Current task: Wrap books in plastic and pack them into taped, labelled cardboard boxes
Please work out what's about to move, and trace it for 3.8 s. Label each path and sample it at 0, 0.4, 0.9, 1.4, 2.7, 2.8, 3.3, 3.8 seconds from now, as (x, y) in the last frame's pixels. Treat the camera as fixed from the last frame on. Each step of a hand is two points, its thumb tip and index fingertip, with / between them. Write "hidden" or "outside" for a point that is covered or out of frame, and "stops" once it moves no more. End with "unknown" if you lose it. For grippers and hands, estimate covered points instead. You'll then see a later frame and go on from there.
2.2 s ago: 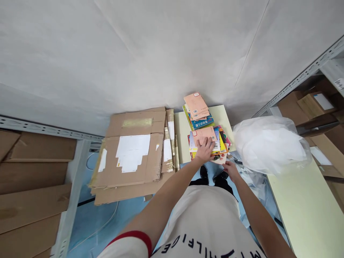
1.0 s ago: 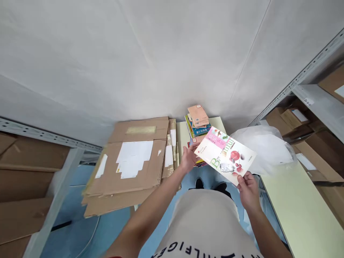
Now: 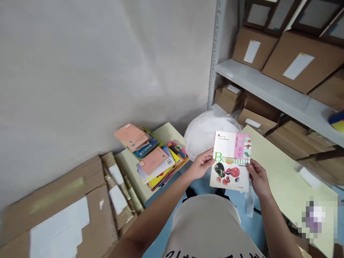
white book with fruit cover: (231, 161) (279, 159) (285, 151) (286, 145) (302, 149) (303, 149) (304, 150) (310, 156)
left hand: (217, 161)/(220, 147) (262, 165)/(258, 160) (266, 159)/(262, 160) (263, 148)/(260, 151) (278, 150)/(270, 152) (279, 150)/(271, 152) (279, 153)/(270, 152) (282, 154)/(274, 156)
right hand: (247, 163)/(243, 159) (289, 165)/(282, 163) (295, 156)/(291, 155) (301, 154)/(305, 144) (328, 150)/(317, 149) (331, 149)/(320, 149) (325, 149)/(318, 148) (335, 152)/(327, 152)

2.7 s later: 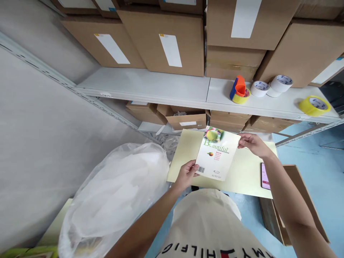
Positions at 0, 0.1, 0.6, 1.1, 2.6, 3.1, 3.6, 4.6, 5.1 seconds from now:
white book with fruit cover: (217, 153) (217, 153) (220, 154) (223, 162) (193, 154) (192, 153) (192, 144) (188, 140) (188, 140)
orange and blue tape dispenser: (240, 90) (240, 90) (240, 90) (240, 90) (240, 90) (240, 90) (239, 90) (239, 89) (246, 113)
left hand: (200, 164)/(201, 163) (201, 164)/(203, 162) (201, 169)/(201, 164) (205, 169)/(206, 166) (188, 162)/(184, 156) (185, 160)/(181, 155) (184, 152)/(182, 146) (233, 95)/(232, 93) (242, 123)/(237, 117)
right hand: (236, 141)/(233, 140) (238, 139)/(235, 137) (237, 139)/(236, 134) (242, 143)/(239, 141) (196, 161)/(199, 155) (195, 163)/(199, 155) (195, 154)/(198, 146) (249, 91)/(252, 93) unknown

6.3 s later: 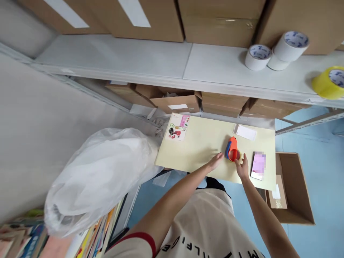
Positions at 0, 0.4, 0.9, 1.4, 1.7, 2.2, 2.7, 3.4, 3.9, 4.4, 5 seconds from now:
white plastic wrapping sheet: hidden hidden (79, 181) (79, 184) (78, 185) (69, 200) outside (111, 155) (133, 153) (141, 157) (140, 159)
left hand: (225, 154)/(224, 152) (194, 166)/(195, 159) (70, 193)/(61, 183) (36, 205)/(47, 192) (48, 208)/(48, 193) (67, 218)/(67, 219) (2, 231)/(4, 223) (33, 147)/(52, 140) (64, 148)/(67, 140) (78, 139)/(82, 142) (181, 162)/(187, 153)
right hand: (235, 159)/(243, 153) (211, 157)/(217, 146) (119, 167)/(113, 164) (107, 163)/(102, 158) (101, 160)/(102, 163) (97, 223)/(87, 208) outside (197, 133)/(205, 134) (203, 140)/(207, 143) (216, 153)/(220, 152) (214, 162)/(219, 153)

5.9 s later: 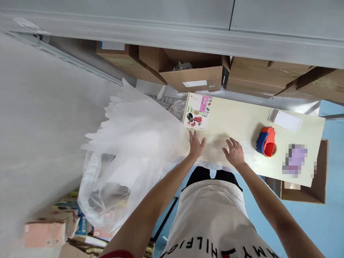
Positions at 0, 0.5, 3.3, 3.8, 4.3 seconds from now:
white book with fruit cover: (197, 112) (197, 112) (232, 155) (230, 152) (236, 151)
white plastic wrapping sheet: (159, 140) (177, 139) (216, 139) (213, 137) (219, 142)
left hand: (205, 138)/(195, 130) (189, 122)/(190, 117) unknown
right hand: (223, 148)/(225, 140) (201, 125)/(203, 120) (235, 158)/(230, 151) (239, 160)/(244, 154) (243, 159)/(244, 153)

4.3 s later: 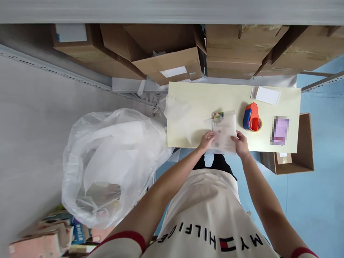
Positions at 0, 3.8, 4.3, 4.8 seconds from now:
white book with fruit cover: (224, 131) (161, 104) (145, 89) (138, 90)
white plastic wrapping sheet: (207, 127) (178, 111) (166, 98) (160, 97)
left hand: (214, 135)/(214, 132) (177, 119)/(178, 117) (167, 109)/(170, 108) (172, 111)/(171, 108)
right hand: (231, 137)/(231, 132) (199, 123)/(201, 114) (194, 116)/(193, 105) (189, 116)/(193, 105)

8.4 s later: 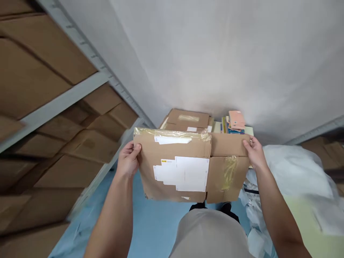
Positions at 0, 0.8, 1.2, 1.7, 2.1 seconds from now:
cardboard box with white labels: (191, 165) outside outside outside outside
left hand: (143, 145)/(141, 143) outside outside outside outside
right hand: (242, 142)/(242, 137) outside outside outside outside

